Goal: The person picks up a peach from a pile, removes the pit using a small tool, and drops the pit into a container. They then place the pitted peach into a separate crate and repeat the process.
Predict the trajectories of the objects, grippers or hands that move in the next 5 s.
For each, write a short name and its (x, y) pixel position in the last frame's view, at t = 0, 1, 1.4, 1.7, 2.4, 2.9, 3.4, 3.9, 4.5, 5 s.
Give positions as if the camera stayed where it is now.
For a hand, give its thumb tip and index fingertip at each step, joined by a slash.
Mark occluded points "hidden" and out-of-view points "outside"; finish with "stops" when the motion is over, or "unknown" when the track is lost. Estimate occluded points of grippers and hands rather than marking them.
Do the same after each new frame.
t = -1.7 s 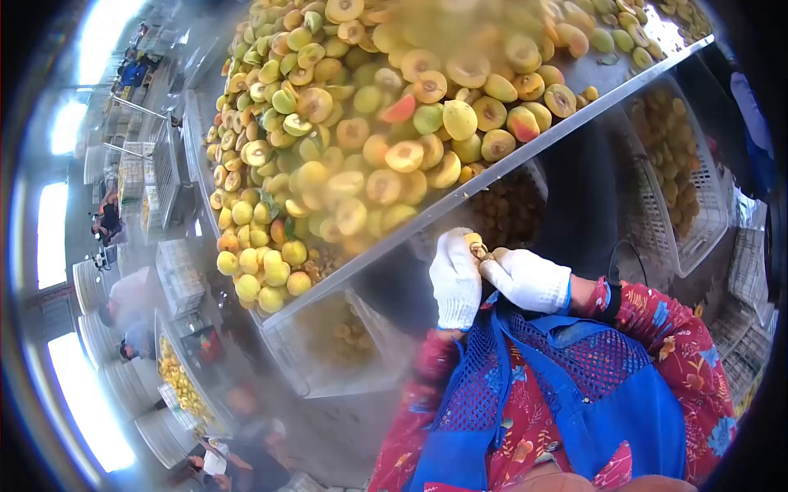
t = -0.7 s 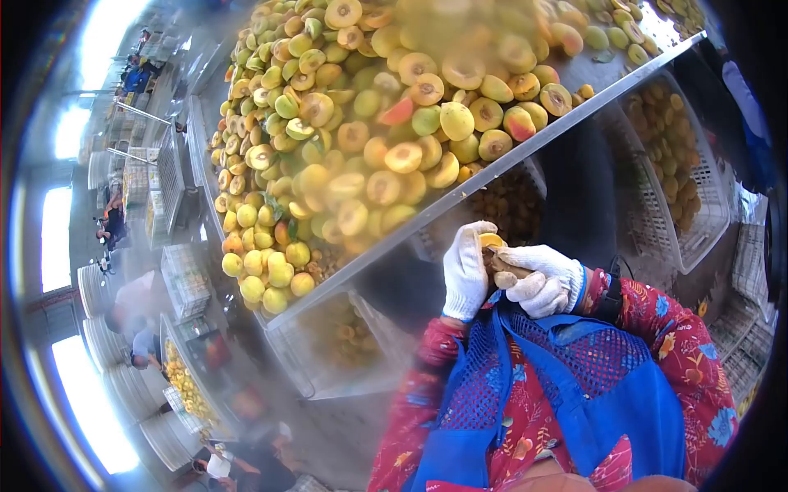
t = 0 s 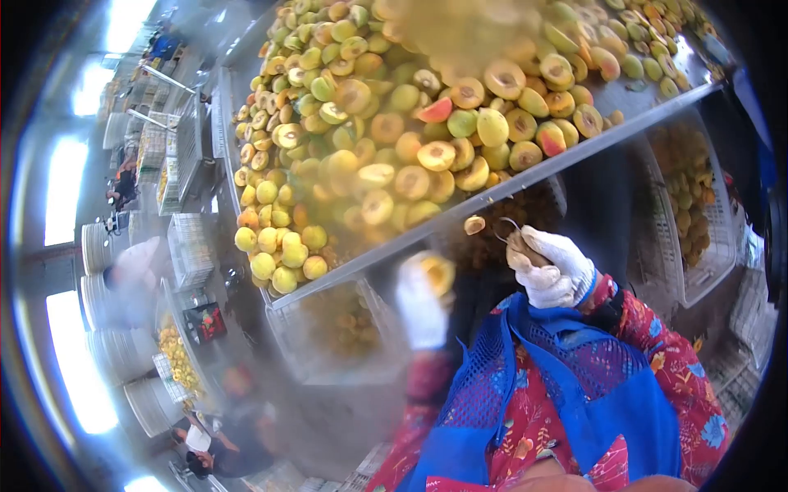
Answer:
pitting tool with metal loop: (520, 244) (491, 243) (507, 225) (506, 244) (506, 275) (516, 262) (503, 248) (515, 233) (496, 252) (496, 266)
yellow peach half: hidden (451, 226) (476, 243) (469, 246) (490, 246) (453, 251) hidden hidden hidden hidden
yellow peach half: (440, 186) (440, 186) (440, 186) (440, 186) (440, 186) (440, 186) (401, 210) (433, 230) (472, 249) (486, 254)
peach pit: hidden hidden hidden hidden hidden (492, 247) (492, 239) (502, 223) hidden hidden
left hand: (420, 262)/(431, 257) (435, 221)/(448, 215) (485, 245)/(478, 225) (461, 236)/(470, 223) (481, 241)/(481, 230) (426, 240)/(459, 239) (409, 213)/(387, 222) (425, 221)/(436, 215) (441, 226)/(472, 224) (465, 238)/(482, 241)
right hand: (526, 224)/(530, 261) (495, 261)/(500, 257) (496, 249)/(500, 228) (500, 262)/(513, 253) (504, 256)/(514, 291) (517, 243)/(533, 285) (500, 253)/(507, 274) (511, 248)/(518, 237) (499, 267)/(509, 263) (489, 275)/(501, 291)

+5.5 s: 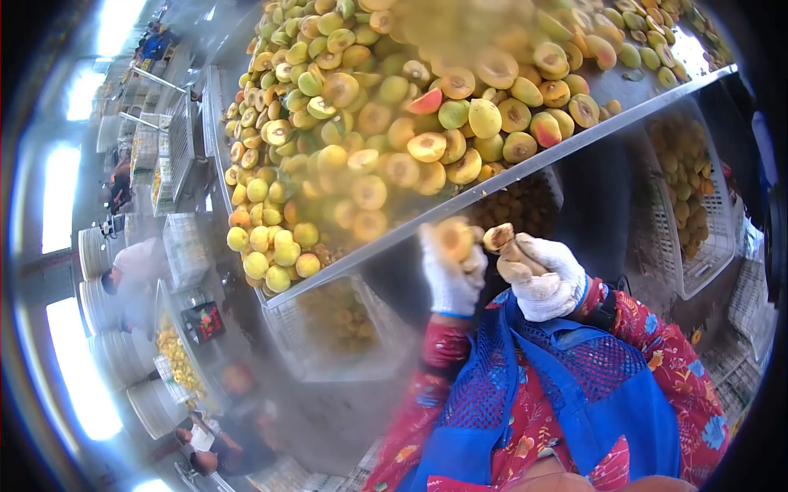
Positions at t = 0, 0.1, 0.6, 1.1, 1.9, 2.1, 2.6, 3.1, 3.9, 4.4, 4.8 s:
pitting tool with metal loop: (516, 255) (516, 245) (500, 250) (479, 253) (482, 269) (495, 260) (508, 205) (471, 246) (492, 260) (500, 261) (485, 258)
yellow peach half: (452, 240) (411, 267) hidden hidden hidden hidden hidden hidden hidden hidden hidden
yellow peach half: (369, 192) (369, 192) (367, 191) (462, 247) (466, 249) (419, 262) hidden hidden hidden hidden hidden
yellow peach half: (401, 170) (401, 170) (401, 170) (401, 170) (401, 170) (401, 170) (380, 194) (428, 242) (480, 241) (487, 238) (472, 237)
left hand: (433, 225)/(458, 229) (414, 256)/(401, 248) (380, 213)/(355, 217) (433, 230)/(458, 223) (435, 238)/(464, 230) (398, 252)/(423, 251) (384, 202)/(359, 200) (414, 227)/(427, 212) (466, 230)/(473, 231) (468, 226)/(486, 223) (449, 225)/(473, 227)
right hand: (522, 234)/(524, 272) (520, 226)/(519, 252) (506, 244)/(510, 277) (475, 269)/(491, 264) (488, 252)/(498, 281) (502, 244)/(511, 282) (510, 216)/(514, 237) (471, 265)/(479, 255) (490, 260)/(511, 294) (505, 246)/(514, 270) (494, 244)/(501, 271)

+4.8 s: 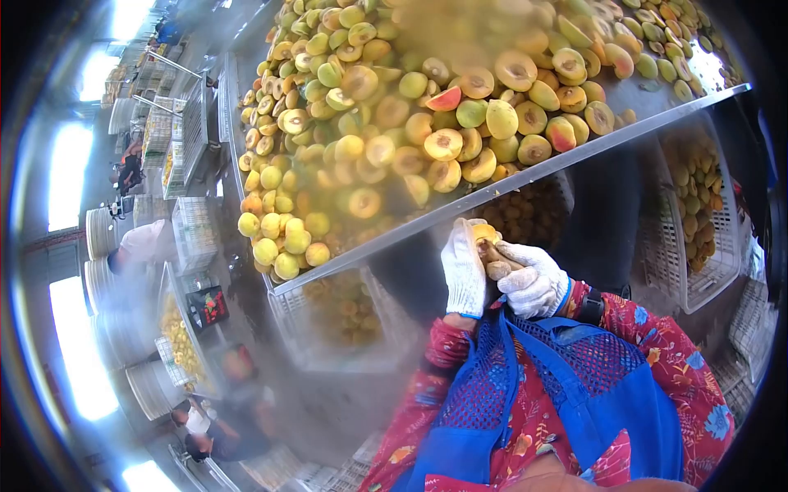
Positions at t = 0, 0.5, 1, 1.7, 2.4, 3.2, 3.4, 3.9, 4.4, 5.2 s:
pitting tool with metal loop: (495, 256) (513, 240) (522, 207) (494, 251) (504, 262) (514, 273) (514, 274) (518, 269) (514, 287) (522, 261)
yellow peach half: (415, 189) (415, 189) (418, 206) (475, 242) (496, 244) (504, 254) (504, 252) (504, 249) (510, 257) (465, 256)
peach pit: hidden (494, 229) (515, 194) hidden hidden hidden hidden hidden hidden hidden
left hand: (462, 221)/(485, 225) (372, 229)/(353, 210) (421, 199)/(421, 188) (444, 223)/(472, 219) (479, 231)/(493, 227) (496, 234)/(512, 243) (495, 239)/(505, 240) (489, 234)/(502, 236) (499, 244)/(506, 244) (445, 241)/(470, 241)
right hand: (505, 243)/(510, 270) (516, 224)/(502, 246) (531, 196)/(518, 224) (494, 268)/(508, 263) (508, 257)/(514, 286) (513, 259)/(519, 287) (515, 259)/(522, 287) (522, 257)/(525, 282) (513, 270)/(524, 295) (523, 244)/(521, 275)

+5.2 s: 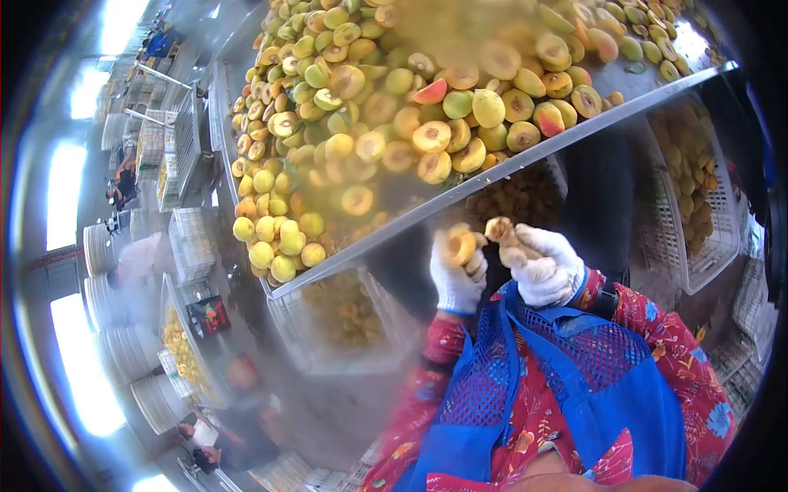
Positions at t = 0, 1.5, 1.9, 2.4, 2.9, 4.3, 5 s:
pitting tool with metal loop: (516, 246) (483, 250) (501, 264) (510, 231) (512, 219) (501, 250) (516, 254)
yellow peach half: (357, 200) (465, 239) (486, 239) hidden hidden hidden hidden
yellow peach half: (431, 137) (431, 137) (431, 137) (431, 137) (431, 137) (487, 237) (501, 233)
orange-yellow peach half: (433, 167) (433, 167) (433, 167) (433, 167) (440, 169) (424, 182) (424, 182)
left hand: (439, 232)/(464, 231) (443, 229)/(460, 222) (470, 229)/(480, 223) (363, 269)/(348, 267) (434, 166)/(412, 162) (468, 227)/(473, 222) (480, 218)/(494, 219)
right hand: (516, 229)/(515, 259) (477, 264)/(491, 266) (502, 248)/(510, 279) (519, 219)/(515, 249) (519, 225)/(521, 250) (500, 267)/(513, 261) (517, 241)/(523, 268)

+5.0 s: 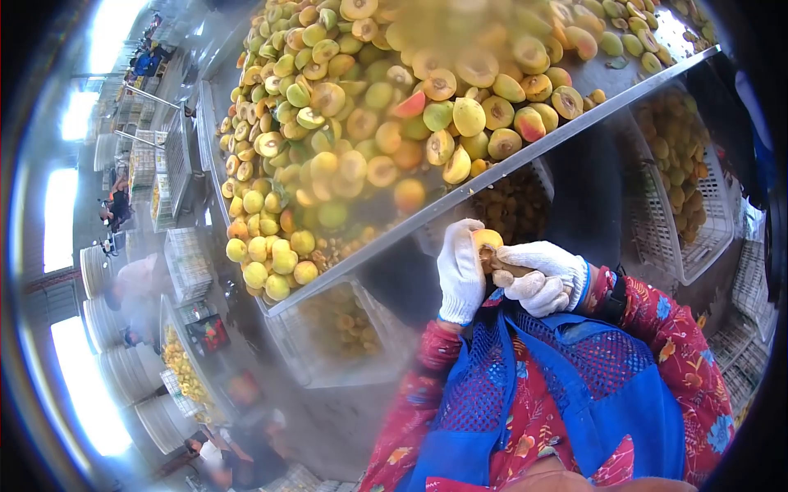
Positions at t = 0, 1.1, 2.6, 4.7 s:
pitting tool with metal loop: (502, 264) (493, 262) (499, 246) (493, 241)
yellow peach half: (486, 244) (481, 242) (421, 270) hidden
orange-yellow peach half: (410, 196) (410, 196) (410, 196) (398, 272)
left hand: (464, 230)/(479, 229) (463, 229)/(479, 234) (390, 263)/(419, 256) (392, 260)/(385, 253)
right hand: (503, 251)/(510, 278) (498, 251)/(502, 277) (508, 229)/(513, 258) (500, 228)/(507, 264)

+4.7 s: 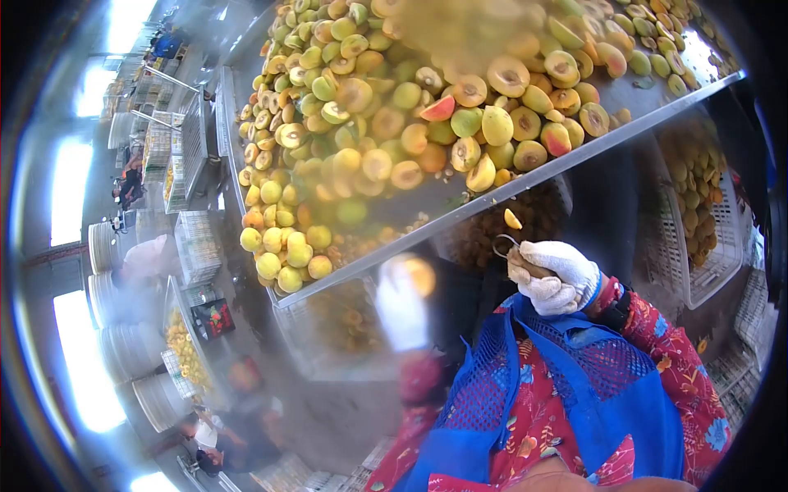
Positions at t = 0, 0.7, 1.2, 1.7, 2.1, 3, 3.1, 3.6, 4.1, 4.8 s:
pitting tool with metal loop: (515, 255) (501, 236) (490, 252) (492, 272) (496, 268) (513, 243) (514, 243) (530, 222) (500, 253) (497, 268)
yellow peach half: (408, 175) (423, 201) (469, 246) (485, 255) (482, 250) hidden hidden hidden hidden hidden
green peach half: hidden hidden (418, 196) (418, 196) (418, 196) (418, 196) (418, 196) (436, 216) (468, 245) (487, 252)
peach pit: hidden hidden hidden hidden hidden (499, 232) (500, 229) (521, 217) hidden hidden
left hand: (412, 264)/(404, 256) (425, 202)/(410, 186) (465, 240)/(470, 221) (464, 247)/(481, 236) (457, 236)/(485, 234) (369, 259)/(344, 257) (401, 220)/(371, 212) (410, 206)/(435, 186) (438, 221)/(469, 218) (466, 243)/(481, 239)
right hand: (522, 242)/(526, 278) (505, 251)/(516, 261) (489, 270)/(502, 264) (496, 275)/(503, 306) (502, 257)/(504, 283) (516, 233)/(498, 242) (515, 232)/(499, 238) (528, 218)/(529, 228) (508, 263)/(519, 256) (493, 282)/(502, 293)

